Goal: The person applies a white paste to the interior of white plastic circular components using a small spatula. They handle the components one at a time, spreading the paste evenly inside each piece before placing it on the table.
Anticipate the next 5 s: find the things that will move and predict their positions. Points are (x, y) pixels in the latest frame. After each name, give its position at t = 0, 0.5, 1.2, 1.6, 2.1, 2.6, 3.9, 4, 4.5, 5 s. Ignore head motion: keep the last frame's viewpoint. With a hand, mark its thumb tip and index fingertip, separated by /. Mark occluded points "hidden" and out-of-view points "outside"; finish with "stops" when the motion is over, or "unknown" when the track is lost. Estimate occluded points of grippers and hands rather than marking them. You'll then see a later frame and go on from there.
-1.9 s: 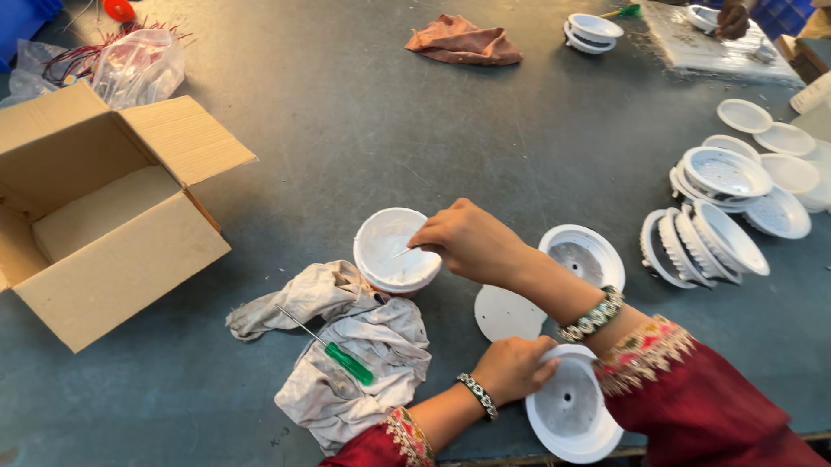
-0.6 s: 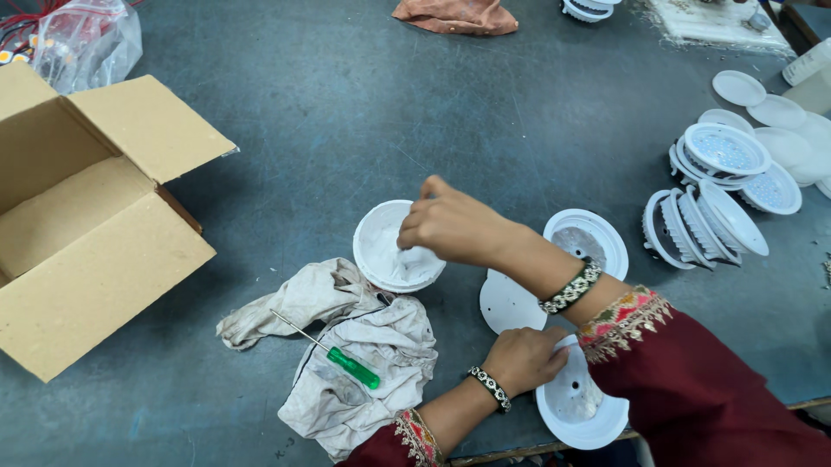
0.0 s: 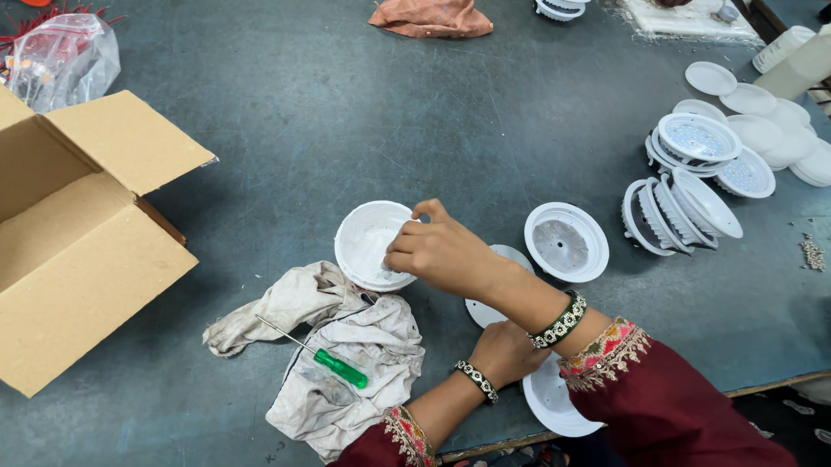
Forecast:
small metal spatula: (388, 265) (391, 270) (402, 254) (399, 257) (487, 236) (614, 408) (577, 351) (575, 348) (570, 357) (562, 346)
white round plastic housing: (564, 392) (561, 393) (561, 394) (561, 391) (558, 381) (559, 380) (558, 367) stops
left hand: (550, 347)/(545, 333) (549, 347)/(543, 338) (547, 346)/(540, 336) (545, 347)/(540, 337) (545, 344)/(541, 333) (545, 343)/(542, 333) (532, 340)/(532, 332) stops
right hand: (405, 259)/(393, 263) (418, 259)/(394, 264) (420, 256)/(407, 247) (427, 257)/(401, 255) (503, 245)/(495, 233) (629, 425)/(621, 408) (597, 382)/(588, 358) (596, 374)/(591, 355) (586, 381)/(576, 358) (574, 360)/(569, 343)

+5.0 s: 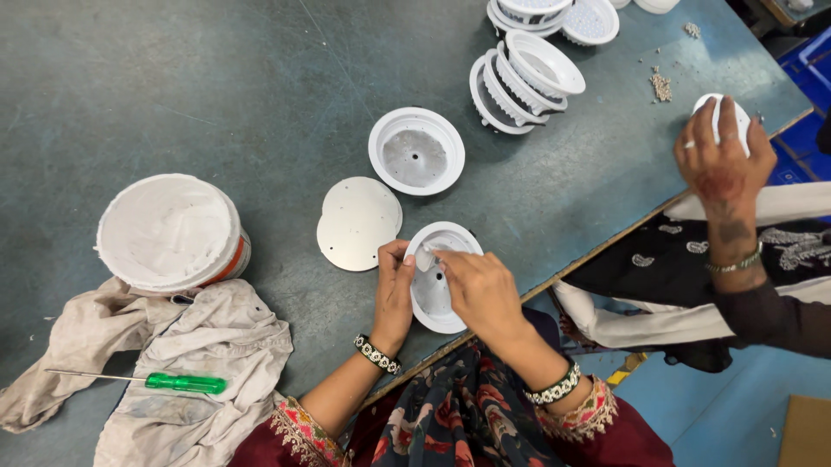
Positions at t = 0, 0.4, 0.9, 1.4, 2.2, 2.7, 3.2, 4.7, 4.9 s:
small metal spatula: (431, 258) (426, 283) (443, 256) (461, 288) (466, 284) (483, 270) (459, 271) (459, 291) (465, 290)
white round plastic housing: (441, 276) (444, 275) (443, 280) (442, 276) (444, 274) (456, 282) (450, 290) (449, 305) (452, 304)
left hand: (409, 259)/(412, 249) (406, 257)/(411, 250) (408, 260)/(412, 250) (405, 257)/(410, 249) (403, 259)/(407, 250) (424, 263)/(418, 255) (419, 267)/(422, 249) (420, 268)/(429, 260) (422, 271)/(428, 263)
right hand: (446, 268)/(438, 253) (450, 309)/(430, 290) (476, 271)/(457, 257) (492, 304)/(471, 291) (495, 297)/(480, 285) (495, 276)/(485, 264) (481, 289)/(463, 276) (483, 314)/(468, 296) (481, 314)/(471, 292)

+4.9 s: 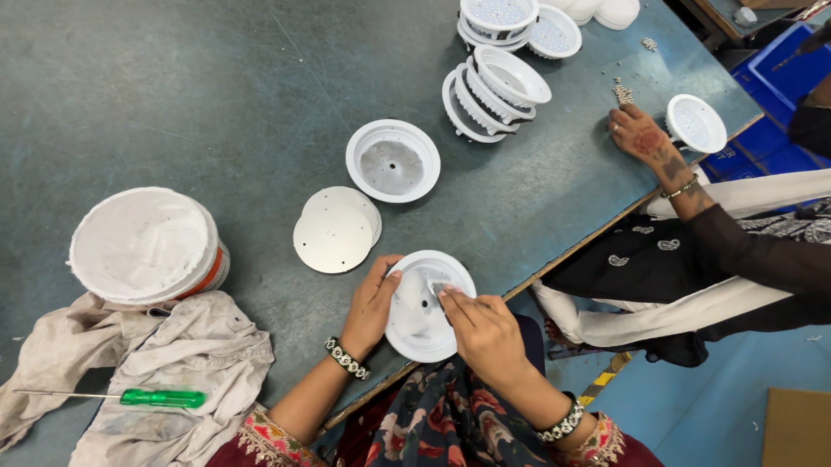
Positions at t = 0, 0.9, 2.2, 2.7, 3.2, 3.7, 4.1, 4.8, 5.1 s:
small metal spatula: (439, 289) (442, 278) (460, 321) (457, 317) (491, 294) (508, 285) (478, 266) (453, 296) (400, 312)
flat round plate with holes: (332, 236) (332, 236) (332, 236) (332, 236) (350, 225) (361, 229) (420, 278) (390, 288) (388, 292)
left hand: (397, 273)/(403, 266) (409, 280)/(411, 267) (406, 277)/(409, 266) (404, 275)/(405, 262) (362, 244)/(315, 192) (334, 223)/(331, 219) (374, 249)/(421, 248) (337, 257)/(394, 223) (347, 257)/(401, 232)
right hand: (454, 312)/(444, 291) (467, 292)/(447, 279) (490, 333)/(466, 319) (478, 332)/(467, 316) (503, 295)/(494, 285) (523, 287)/(515, 276) (504, 266)/(493, 255) (470, 303)/(462, 287) (433, 328)/(413, 317)

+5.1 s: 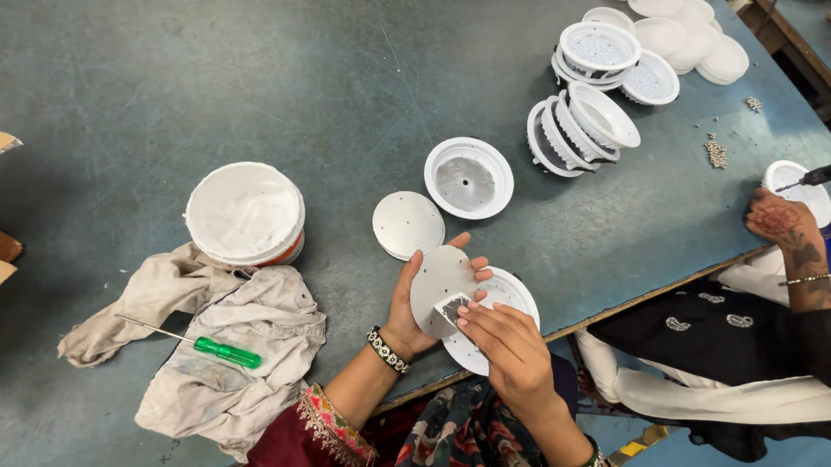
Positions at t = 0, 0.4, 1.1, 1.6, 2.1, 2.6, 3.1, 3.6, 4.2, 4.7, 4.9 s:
small metal spatula: (454, 310) (453, 307) (474, 293) (251, 206) (265, 200) (327, 188) (421, 259) (397, 263) (388, 251) (385, 255) (394, 260)
flat round plate with holes: (443, 291) (446, 291) (414, 281) (394, 280) (398, 271) (383, 267) (372, 275) stops
left hand: (414, 250)/(466, 238) (417, 249)/(469, 241) (380, 238)/(437, 226) (360, 246)/(419, 227) (367, 236)/(418, 221) (339, 235)/(403, 216) (354, 298)/(381, 212) (354, 295)/(378, 210) (317, 249)/(380, 209) (325, 235)/(399, 217) (325, 238)/(397, 221)
right hand: (483, 332)/(466, 317) (479, 330)/(465, 316) (509, 313)/(493, 295) (263, 200)/(241, 201) (264, 210)/(256, 202) (354, 189)/(342, 181) (435, 265)/(429, 246) (401, 275)/(396, 253) (415, 276)/(397, 252) (412, 273)/(390, 262) (419, 279)/(399, 267)

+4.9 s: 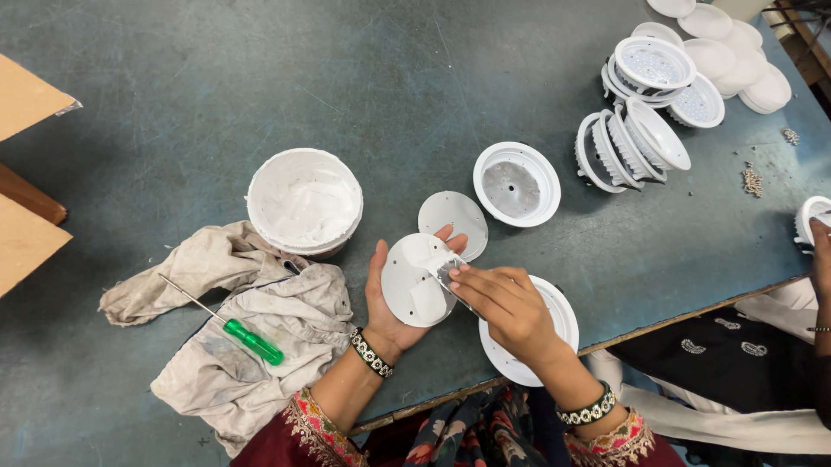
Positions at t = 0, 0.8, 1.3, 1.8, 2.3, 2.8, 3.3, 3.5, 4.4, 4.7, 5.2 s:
small metal spatula: (451, 272) (449, 288) (437, 251) (415, 301) (407, 287) (406, 287) (408, 290) (428, 308) (658, 345) (688, 386) (674, 391)
flat round plate with holes: (419, 279) (424, 280) (428, 280) (419, 272) (418, 271) (418, 272) (419, 271) (418, 272) (553, 331) (562, 336) (559, 345)
left hand: (378, 241)/(449, 230) (390, 242)/(452, 226) (391, 247)/(450, 227) (374, 242)/(433, 218) (369, 238)/(429, 219) (375, 238)/(432, 218) (371, 236)/(435, 219) (369, 237)/(433, 221) (556, 352)/(548, 273) (586, 379)/(584, 294) (535, 403)/(545, 340)
right hand: (474, 295)/(457, 281) (485, 309)/(458, 292) (466, 276)/(449, 252) (441, 326)/(423, 303) (435, 317)/(414, 295) (442, 309)/(420, 290) (439, 312)/(419, 295) (461, 324)/(439, 314) (669, 363)/(672, 346) (705, 408)/(708, 392) (689, 411)/(687, 391)

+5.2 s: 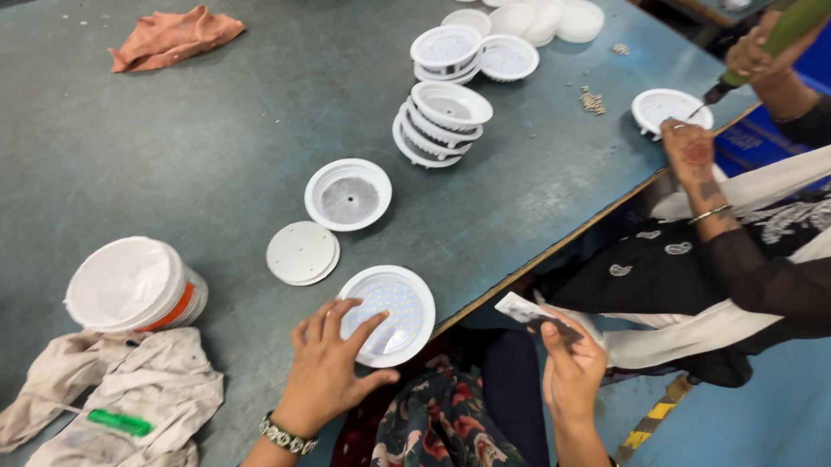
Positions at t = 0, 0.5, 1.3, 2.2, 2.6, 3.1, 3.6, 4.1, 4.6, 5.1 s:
small metal spatula: (532, 314) (565, 329) (496, 322) (572, 299) (549, 294) (549, 284) (556, 301) (538, 309) (556, 328) (554, 317)
white round plastic housing: (383, 315) (475, 195) (493, 186) (420, 196) (348, 100) (387, 4) (387, 4) (387, 4) (387, 4) hidden
flat round plate with holes: (386, 315) (476, 198) (493, 189) (421, 198) (348, 102) (388, 3) (388, 3) (388, 3) hidden hidden
white round plastic housing: (348, 195) (348, 195) (370, 272) (362, 290) stops
stack of white round housings: (436, 131) (436, 131) (436, 131) (436, 131) (436, 131) (444, 130) (432, 136) (381, 144) (341, 157) (341, 157)
white round plastic housing: (451, 104) (451, 104) (451, 104) (451, 104) (451, 104) (458, 105) (421, 120) (352, 165) (339, 178) (446, 310)
left hand: (394, 376)/(382, 316) (479, 246)/(474, 199) (382, 324)/(385, 305) (410, 244)/(411, 240) (343, 157)/(345, 152) (427, 96)/(403, 91) (394, 140)/(380, 123) (342, 153)/(319, 143) (316, 154)/(303, 158) (418, 298)/(414, 285)
right hand: (547, 327)/(546, 310) (583, 340)/(581, 324) (515, 326)/(509, 314) (587, 306)/(585, 299) (561, 282)/(552, 272) (566, 287)/(557, 276) (576, 306)/(569, 296) (556, 315)/(547, 305) (575, 332)/(568, 324) (576, 323)/(574, 315)

